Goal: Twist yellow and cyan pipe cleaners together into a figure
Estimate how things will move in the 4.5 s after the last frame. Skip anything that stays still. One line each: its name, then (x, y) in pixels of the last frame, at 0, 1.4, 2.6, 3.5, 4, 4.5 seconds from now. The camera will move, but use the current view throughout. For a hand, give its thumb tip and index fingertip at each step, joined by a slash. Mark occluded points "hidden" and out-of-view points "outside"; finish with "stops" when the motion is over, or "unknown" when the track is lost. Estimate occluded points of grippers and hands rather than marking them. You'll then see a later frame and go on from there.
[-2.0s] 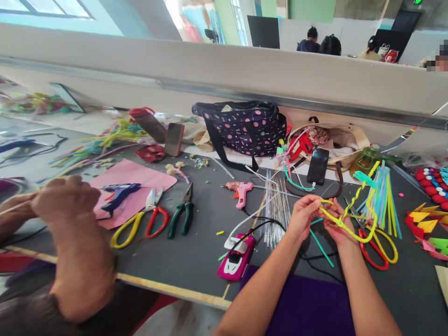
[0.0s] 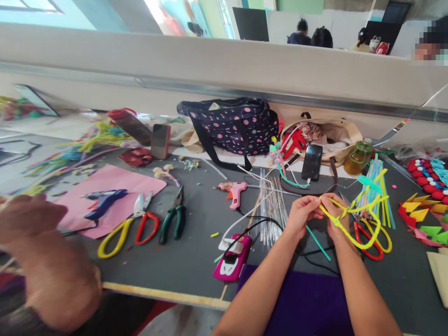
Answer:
yellow and cyan pipe cleaner figure: (354, 211) (355, 210) (354, 207) (335, 183) (359, 205) (335, 179)
left hand: (322, 200)/(321, 204) (322, 202)/(321, 208) (321, 205)/(321, 208) (322, 205)/(324, 205) (331, 212)/(327, 202) unknown

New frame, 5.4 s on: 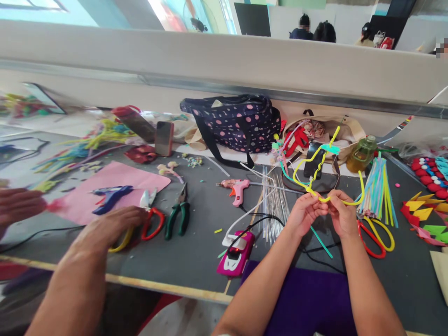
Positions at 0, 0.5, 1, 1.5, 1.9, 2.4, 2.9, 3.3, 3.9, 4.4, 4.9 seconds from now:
yellow and cyan pipe cleaner figure: (320, 174) (324, 174) (322, 174) (343, 183) (332, 175) (346, 186) (338, 182) (333, 184) stops
left hand: (320, 197)/(321, 199) (323, 196)/(322, 206) (326, 202)/(328, 199) (330, 204)/(329, 205) (327, 202)/(325, 203) (328, 201)/(324, 203) (324, 198)/(321, 201) (321, 196)/(319, 199) (319, 196)/(318, 199) stops
right hand: (331, 197)/(330, 200) (339, 193)/(338, 197) (333, 195)/(332, 200) (332, 197)/(332, 202) (329, 198)/(328, 202) (329, 198)/(327, 201) (324, 198)/(322, 200) (338, 190)/(335, 192) (337, 193)/(333, 198) (333, 196)/(329, 202) (340, 190)/(336, 192)

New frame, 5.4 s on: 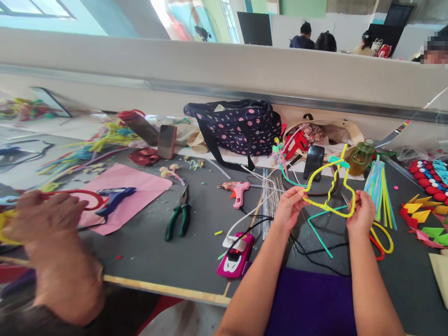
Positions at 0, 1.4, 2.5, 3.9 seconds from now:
yellow and cyan pipe cleaner figure: (331, 185) (348, 212) (339, 192) (357, 206)
left hand: (305, 193)/(304, 192) (321, 204)/(321, 204) (314, 195)/(313, 194) (325, 201)/(323, 204)
right hand: (360, 192)/(358, 194) (327, 203)/(327, 207) (333, 196)/(333, 202) (327, 195)/(327, 195)

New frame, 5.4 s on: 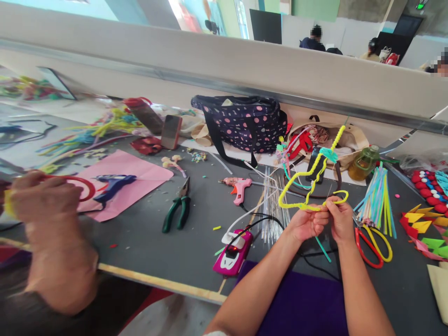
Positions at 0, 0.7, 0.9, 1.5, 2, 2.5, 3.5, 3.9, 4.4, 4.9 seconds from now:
yellow and cyan pipe cleaner figure: (314, 181) (308, 180) (311, 181) (314, 189) (316, 195) (318, 190) (319, 181) (319, 183) (314, 186) (331, 191)
left hand: (323, 207)/(319, 210) (327, 210)/(322, 213) (328, 216)/(330, 209) (319, 212)/(318, 212) (328, 223)/(320, 213) (331, 224)/(318, 214) (322, 209)/(316, 203) (309, 203)/(302, 200) (326, 219)/(328, 214) (328, 218)/(330, 213)
right hand: (327, 202)/(328, 204) (329, 203)/(329, 207) (333, 203)/(333, 206) (338, 216)/(334, 215) (341, 217)/(337, 215) (338, 217)/(335, 214) (333, 208)/(333, 207) (336, 207)/(335, 208) (332, 211)/(331, 210) (332, 214)/(331, 214)

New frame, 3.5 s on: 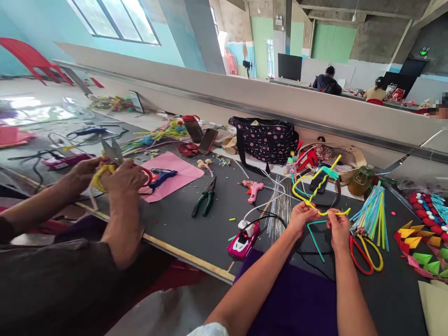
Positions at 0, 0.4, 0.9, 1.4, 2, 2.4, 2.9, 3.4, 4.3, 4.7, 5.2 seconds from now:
yellow and cyan pipe cleaner figure: (318, 188) (319, 190) (314, 191) (327, 196) (329, 192) (341, 202) (342, 205) (336, 208) (331, 209) (335, 207) (331, 205)
left hand: (319, 210)/(315, 207) (309, 205)/(303, 203) (321, 218)/(323, 215) (323, 217)/(326, 215) (321, 216)/(322, 217) (321, 217)/(323, 220) (322, 217)/(322, 219) (319, 213)/(319, 217) (317, 213)/(316, 216) (316, 212)/(316, 215) (308, 206)/(307, 208)
right hand: (329, 211)/(329, 212) (331, 210)/(331, 212) (327, 213)/(327, 213) (326, 214)/(326, 215) (324, 216)/(322, 216) (324, 215)/(322, 216) (323, 214)/(322, 215) (323, 212)/(322, 213) (323, 216)/(320, 216) (328, 213)/(326, 211) (364, 217)/(363, 217)

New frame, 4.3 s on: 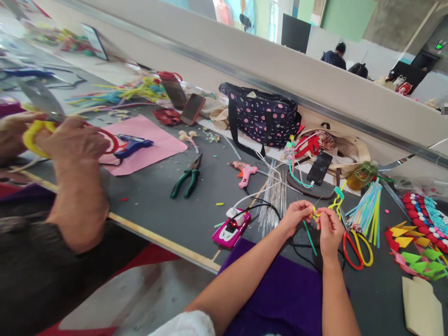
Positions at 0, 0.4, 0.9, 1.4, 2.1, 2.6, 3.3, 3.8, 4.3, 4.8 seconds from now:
yellow and cyan pipe cleaner figure: (332, 206) (336, 205) (331, 201) (340, 214) (344, 224) (348, 228) (350, 227) (351, 228) (338, 213) (328, 195)
left hand: (316, 209)/(314, 210) (315, 208)/(314, 210) (307, 201)/(305, 202) (315, 208)/(313, 209) (318, 210)/(316, 214) (321, 212)/(320, 213) (321, 215)/(319, 216) (321, 216)/(320, 217) (318, 218)/(318, 219) (316, 217)/(315, 213)
right hand: (323, 213)/(319, 212) (329, 211)/(325, 207) (364, 217)/(362, 216) unknown

